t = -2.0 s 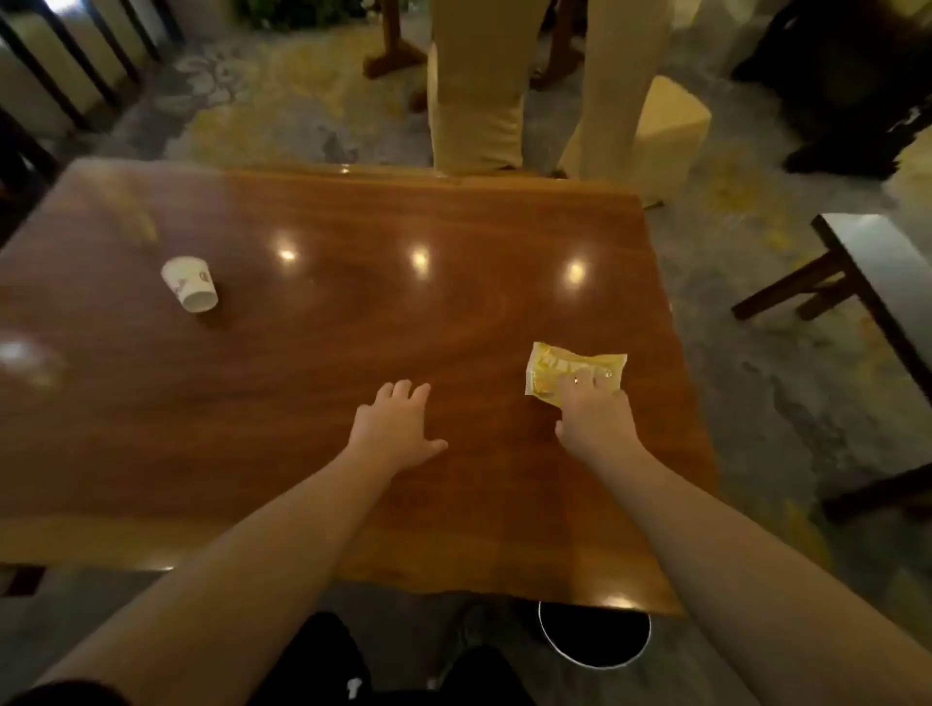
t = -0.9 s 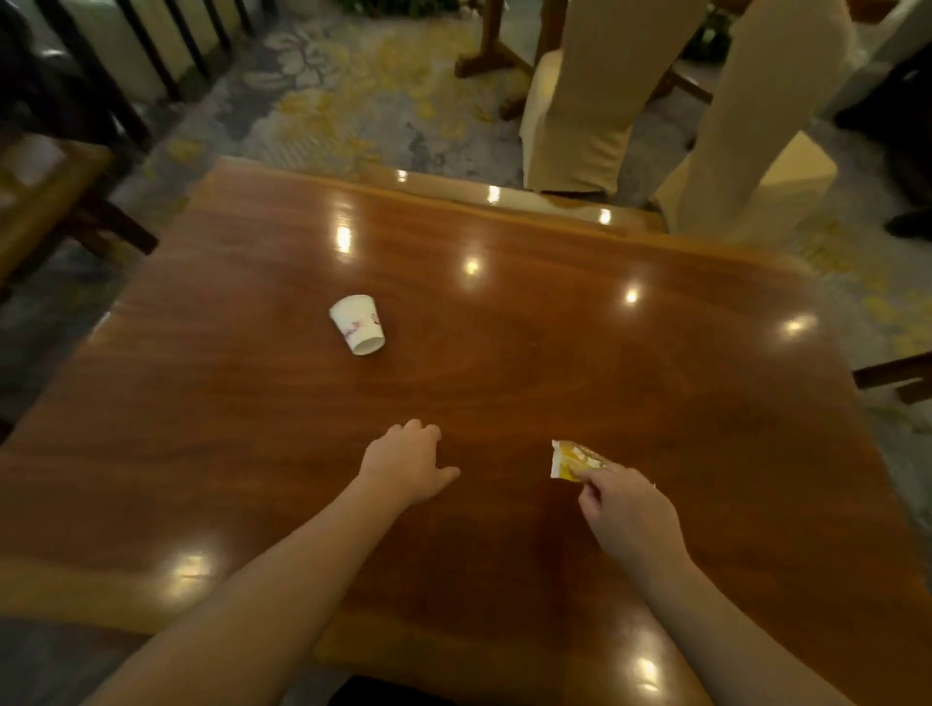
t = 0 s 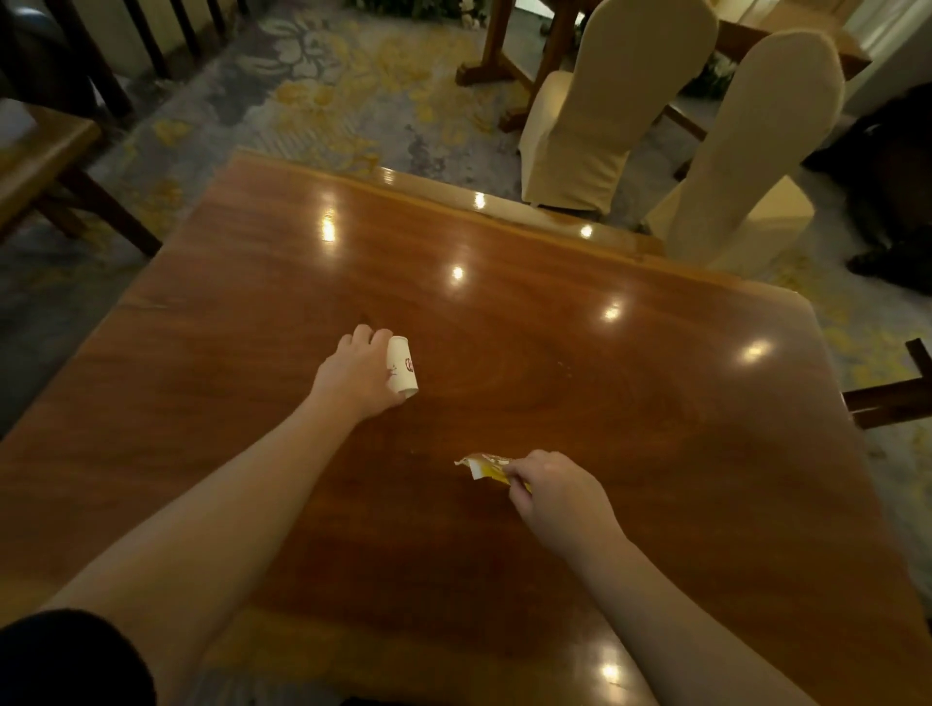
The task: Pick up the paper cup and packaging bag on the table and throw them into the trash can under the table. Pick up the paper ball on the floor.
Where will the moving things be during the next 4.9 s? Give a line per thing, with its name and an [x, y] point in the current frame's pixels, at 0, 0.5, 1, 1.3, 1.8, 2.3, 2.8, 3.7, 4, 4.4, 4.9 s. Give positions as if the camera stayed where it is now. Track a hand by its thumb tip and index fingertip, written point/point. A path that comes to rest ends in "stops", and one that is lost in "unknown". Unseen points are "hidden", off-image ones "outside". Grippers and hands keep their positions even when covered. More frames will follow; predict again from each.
yellow packaging bag: [489, 467] [548, 598] outside outside outside outside outside hidden hidden hidden hidden
white paper cup: [398, 365] [402, 581] outside outside outside outside outside hidden hidden hidden hidden
left hand: [413, 397]/[389, 336] [443, 641]/[375, 540] outside outside outside outside outside outside unknown
right hand: [512, 473]/[502, 465] [577, 583]/[561, 570] outside outside outside outside outside outside unknown

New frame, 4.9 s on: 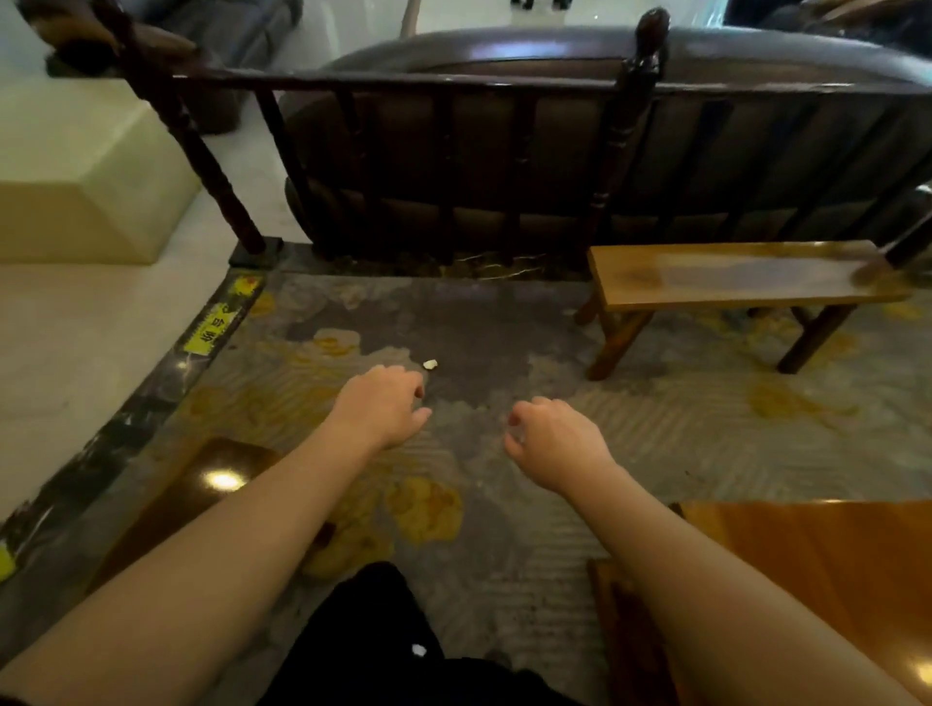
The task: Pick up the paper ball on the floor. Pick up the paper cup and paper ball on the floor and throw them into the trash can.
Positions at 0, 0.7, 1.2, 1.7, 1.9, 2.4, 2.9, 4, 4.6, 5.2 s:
small white paper ball: [430, 364] [430, 364] [430, 364] [440, 371] [444, 367] [505, 305] [672, 238] outside outside outside
left hand: [434, 408]/[421, 394] [431, 302]/[428, 304] [440, 365]/[436, 356] [438, 370]/[437, 368] [443, 365]/[441, 365] [505, 307]/[501, 305] [674, 241]/[670, 235] outside outside outside
right hand: [504, 432]/[513, 424] [487, 302]/[492, 307] [487, 376]/[488, 364] [485, 413]/[482, 385] [487, 414]/[481, 386] [530, 333]/[530, 335] [705, 270]/[708, 276] outside outside outside

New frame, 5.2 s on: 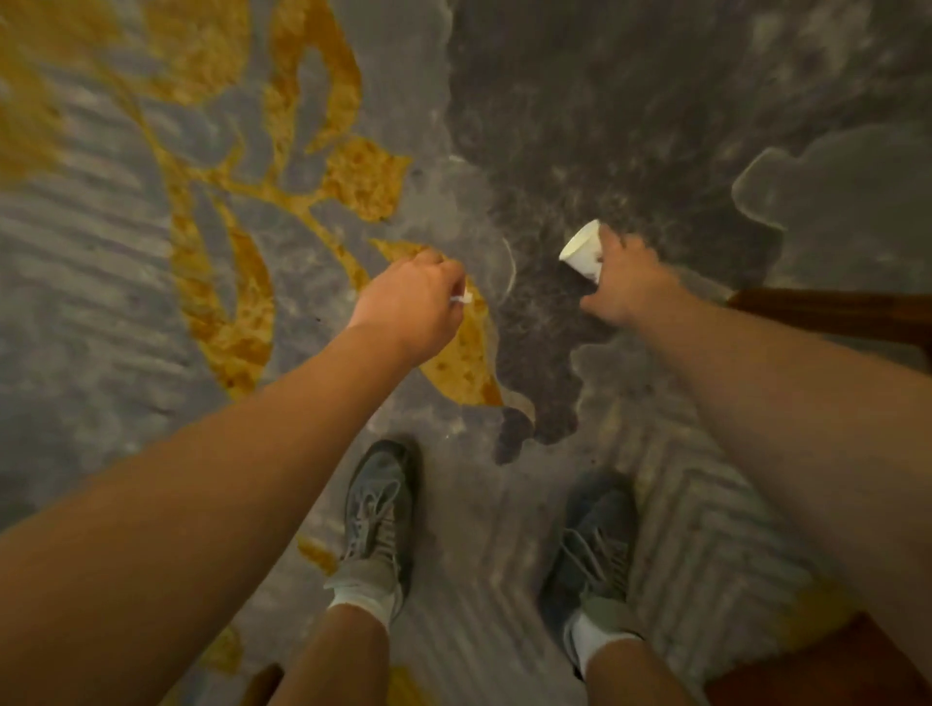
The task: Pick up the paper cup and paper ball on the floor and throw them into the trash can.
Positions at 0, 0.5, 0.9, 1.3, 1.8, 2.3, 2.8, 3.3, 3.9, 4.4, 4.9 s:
small white paper ball: [463, 298] [422, 320] [336, 169] hidden hidden hidden hidden hidden hidden hidden hidden
white paper cup: [585, 252] [559, 298] [640, 295] hidden hidden hidden hidden hidden hidden hidden hidden
left hand: [457, 298]/[454, 291] [419, 317]/[414, 311] [330, 184]/[318, 167] unknown
right hand: [579, 304]/[608, 229] [556, 333]/[579, 283] [677, 376]/[718, 218] unknown

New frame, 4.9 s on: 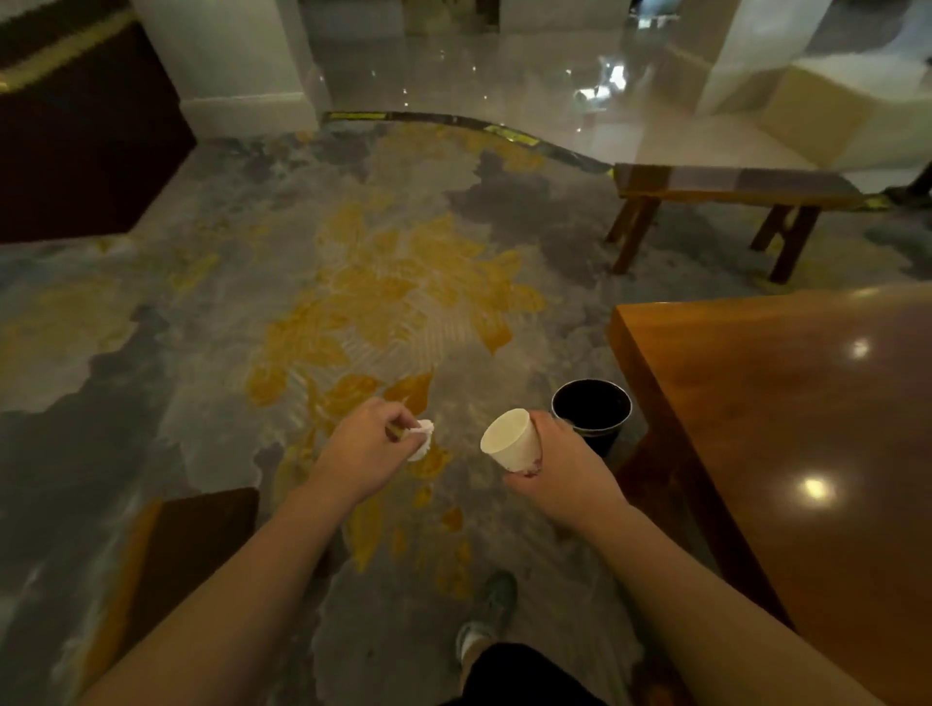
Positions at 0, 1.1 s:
small white paper ball: [421, 437] [542, 321]
white paper cup: [513, 441] [565, 346]
left hand: [427, 436]/[415, 439] [544, 318]/[540, 319]
right hand: [504, 473]/[522, 420] [552, 335]/[577, 352]

